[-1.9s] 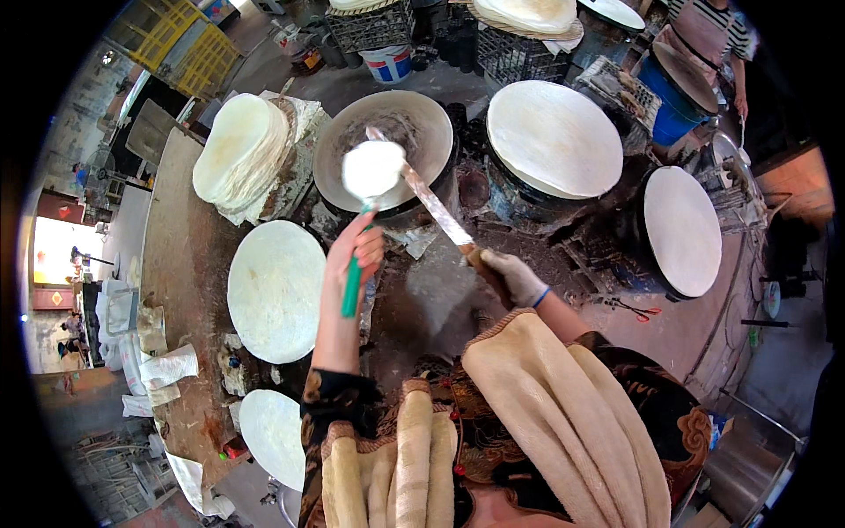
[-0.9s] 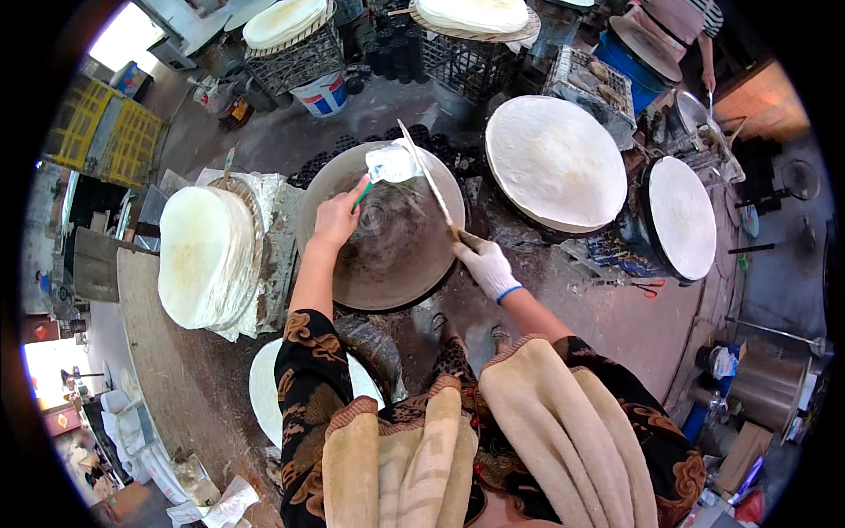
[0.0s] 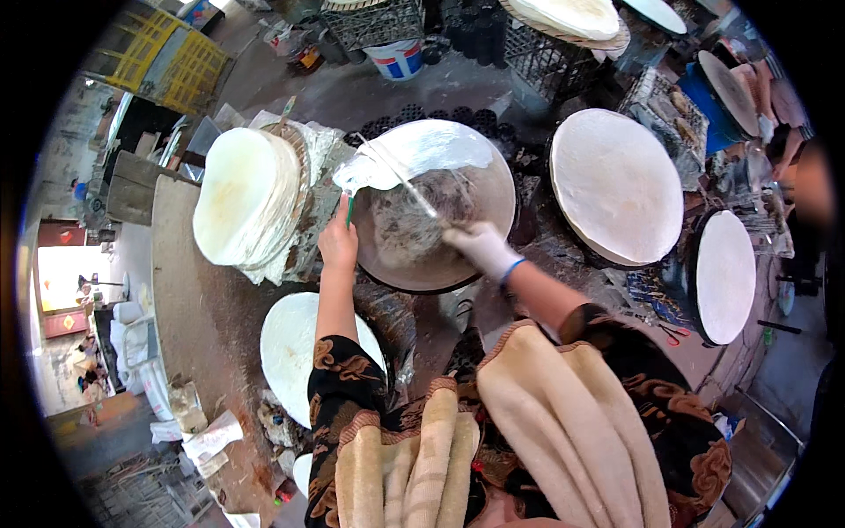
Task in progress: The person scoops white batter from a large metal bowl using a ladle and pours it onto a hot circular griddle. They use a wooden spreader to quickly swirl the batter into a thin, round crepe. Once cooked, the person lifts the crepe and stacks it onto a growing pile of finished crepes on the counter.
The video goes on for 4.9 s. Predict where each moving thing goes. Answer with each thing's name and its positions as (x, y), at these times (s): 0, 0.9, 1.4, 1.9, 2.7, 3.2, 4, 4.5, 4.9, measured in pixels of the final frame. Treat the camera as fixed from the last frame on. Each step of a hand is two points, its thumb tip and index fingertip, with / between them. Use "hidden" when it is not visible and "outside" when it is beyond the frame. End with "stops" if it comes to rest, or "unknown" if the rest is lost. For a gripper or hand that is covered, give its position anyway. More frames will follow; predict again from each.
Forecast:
metal ladle with green handle: (350, 198) (365, 266) (391, 318) (438, 329) (319, 386) (330, 385) (308, 400) (319, 392) (342, 359)
long flat wooden spreader: (412, 191) (416, 174) (397, 167) (396, 174) (442, 222) (458, 226) (443, 239) (446, 239) (452, 252)
left hand: (348, 225)/(342, 193) (378, 292)/(356, 269) (405, 335)/(381, 319) (445, 355)/(427, 333) (337, 379)/(310, 381) (334, 392)/(343, 388) (312, 402)/(317, 401) (320, 400)/(320, 378) (346, 364)/(346, 342)
right hand: (448, 241)/(452, 238) (466, 182)/(458, 177) (441, 164)/(436, 159) (432, 167)/(428, 165) (501, 166)/(493, 168) (512, 160)/(503, 161) (501, 283)/(507, 273) (506, 278)/(512, 272) (518, 275)/(523, 268)

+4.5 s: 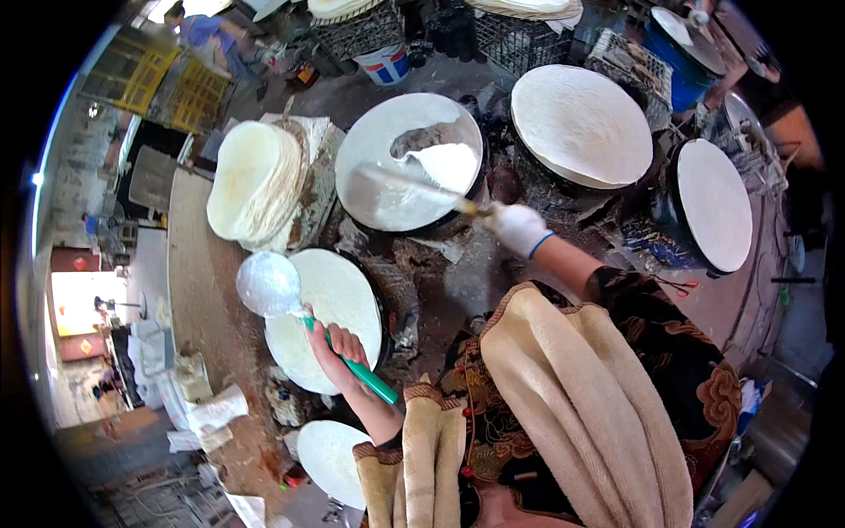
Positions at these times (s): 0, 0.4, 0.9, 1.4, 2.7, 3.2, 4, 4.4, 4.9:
metal ladle with green handle: (309, 321) (331, 288) (356, 273) (390, 270) (386, 187) (383, 194) (376, 240) (447, 258) (449, 321)
long flat wooden spreader: (429, 190) (434, 197) (463, 161) (464, 143) (428, 179) (416, 165) (455, 209) (431, 269) (449, 335)
left hand: (309, 328)/(311, 308) (334, 292)/(336, 273) (361, 275)/(361, 257) (395, 273)/(400, 264) (391, 184)/(395, 189) (380, 186)/(383, 199) (373, 230)/(385, 241) (449, 264)/(446, 279) (445, 322)/(457, 351)
right hand: (488, 219)/(495, 216) (497, 212)/(503, 209) (513, 187)/(520, 186) (473, 180)/(473, 175) (453, 216)/(451, 208) (464, 195)/(459, 193) (493, 243)/(488, 239) (501, 250)/(499, 227) (591, 147)/(592, 137)

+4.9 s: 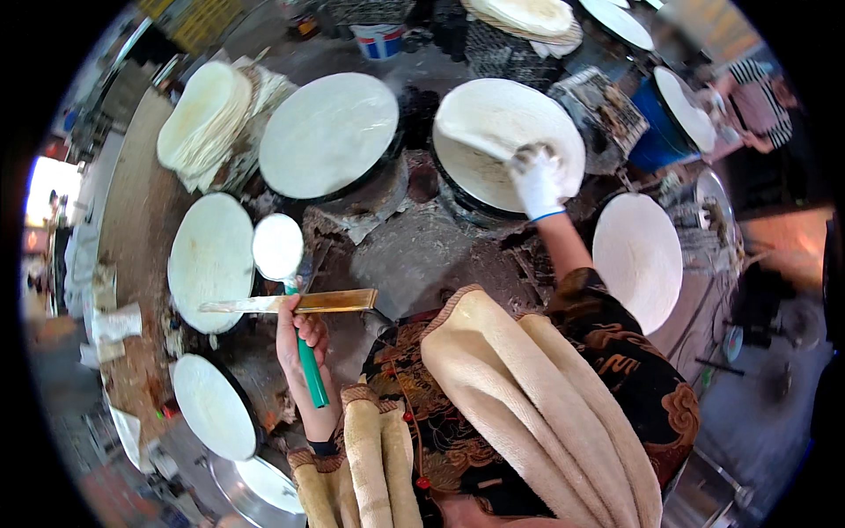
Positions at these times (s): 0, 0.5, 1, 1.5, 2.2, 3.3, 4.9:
metal ladle with green handle: (291, 290) (271, 355) (247, 380) (217, 379) (218, 375) (275, 455) (223, 396)
long flat wooden spreader: (288, 304) (267, 366) (245, 392) (218, 393) (223, 387) (280, 462) (226, 404)
thin round crepe: (510, 128) (450, 67) (216, 112) (196, 113) (202, 122) (180, 141) (180, 141)
thin round crepe: (211, 261) (211, 261) (211, 261) (211, 261) (211, 261) (211, 261) (148, 127)
left hand: (288, 291)/(289, 320) (277, 355)/(280, 367) (252, 384)/(258, 388) (222, 385)/(230, 398) (225, 389)/(232, 399) (279, 457)/(284, 459) (227, 400)/(230, 404)
right hand: (507, 165)/(513, 157) (468, 16)/(473, 2) (192, 54)/(207, 40) (231, 68)/(238, 72) (242, 82)/(255, 84) (280, 273)/(277, 274) (154, 68)/(153, 63)

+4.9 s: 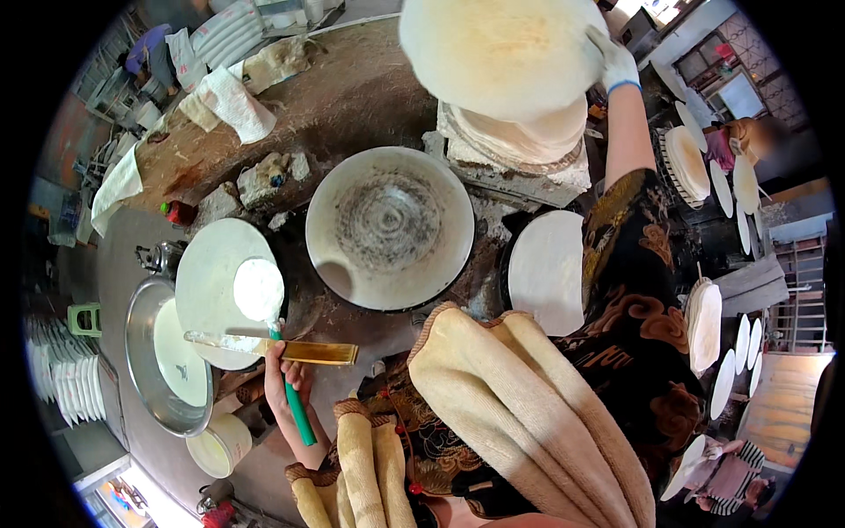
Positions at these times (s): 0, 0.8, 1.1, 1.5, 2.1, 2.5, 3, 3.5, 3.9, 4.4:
metal ladle with green handle: (276, 338) (287, 301) (277, 317) (229, 346) (204, 379) (197, 376) (123, 371) hidden (76, 390) (132, 382)
long flat wooden spreader: (271, 347) (281, 315) (281, 329) (202, 360) (201, 376) (205, 363) (144, 364) (48, 380) (96, 363) (136, 370)
thin round crepe: (503, 44) (519, 110) (523, 103) (523, 94) stops
left hand: (274, 344)/(277, 356) (285, 316)/(287, 326) (277, 323)/(279, 337) (236, 342)/(243, 351) (208, 376)/(209, 378) (199, 375)/(200, 374) (126, 368)/(127, 373) (50, 398)/(52, 401) (75, 387)/(78, 389) (132, 378)/(135, 387)
right hand: (587, 39)/(586, 32) (573, 122)/(585, 136) (572, 114)/(591, 121) (247, 358)/(242, 342) (215, 379)/(226, 376) (220, 366)/(228, 360) (166, 379)/(172, 372) (62, 374)/(70, 374) (109, 358)/(121, 363) (149, 368)/(161, 373)

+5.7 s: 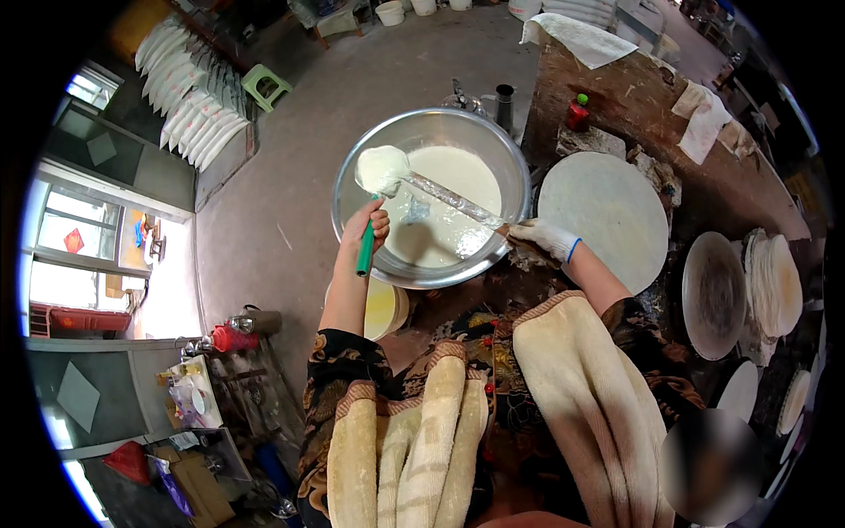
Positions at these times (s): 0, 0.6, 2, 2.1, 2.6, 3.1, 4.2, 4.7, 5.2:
metal ladle with green handle: (376, 202) (385, 184) (723, 294) (724, 278) (717, 255) (701, 241) (657, 269) (643, 308) (660, 287)
long flat wooden spreader: (459, 203) (483, 186) (710, 348) (710, 352) (722, 298) (722, 291) (711, 280) (711, 271) (710, 272)
left hand: (379, 197)/(374, 208) (386, 183)/(376, 199) (722, 303)/(720, 300) (721, 286)/(722, 278) (700, 247)/(721, 252) (682, 237)/(705, 235) (645, 283)/(660, 262) (629, 322)/(646, 302) (656, 303)/(663, 276)
right hand: (509, 227)/(511, 242) (543, 221)/(533, 239) (690, 379)/(682, 376) (689, 388)/(685, 385) (703, 324)/(692, 322) (702, 327)/(695, 325) (713, 317)/(706, 316) (721, 302)/(713, 298) (725, 304)/(717, 302)

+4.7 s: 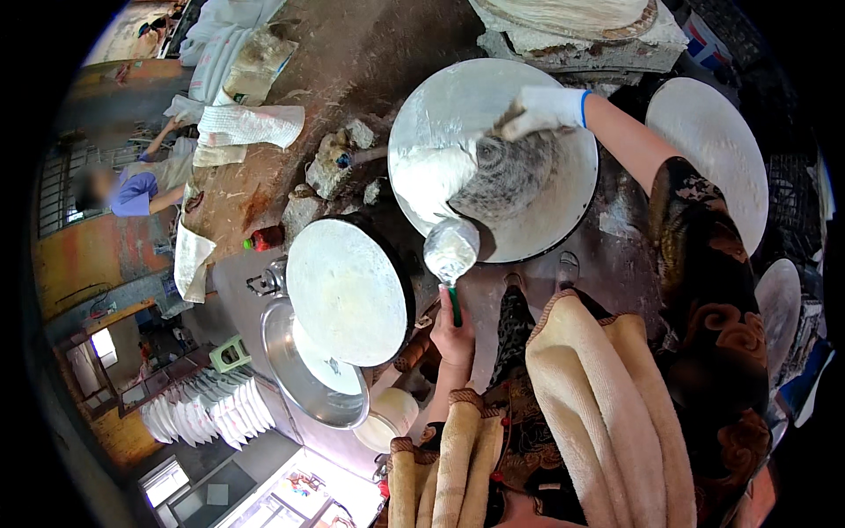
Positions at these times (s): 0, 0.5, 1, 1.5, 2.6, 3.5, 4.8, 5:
metal ladle with green handle: (452, 282) (404, 303) (337, 323) (341, 364) (310, 368) (335, 338) (395, 302) (407, 309)
long flat wooden spreader: (456, 139) (452, 147) (461, 149) (463, 166) (521, 206) (469, 222) (548, 108) (577, 143)
left hand: (457, 308)/(440, 285) (424, 307)/(391, 296) (340, 323)/(348, 328) (340, 367)/(354, 376) (308, 372)/(307, 357) (336, 343)/(339, 325) (394, 313)/(403, 288) (403, 313)/(411, 339)
right hand: (510, 136)/(508, 133) (515, 130)/(516, 130) (527, 121)/(525, 122) (517, 123)/(509, 117) (562, 278)/(574, 268) (537, 267)/(549, 259) (592, 162)/(601, 142) (582, 214)/(596, 187)

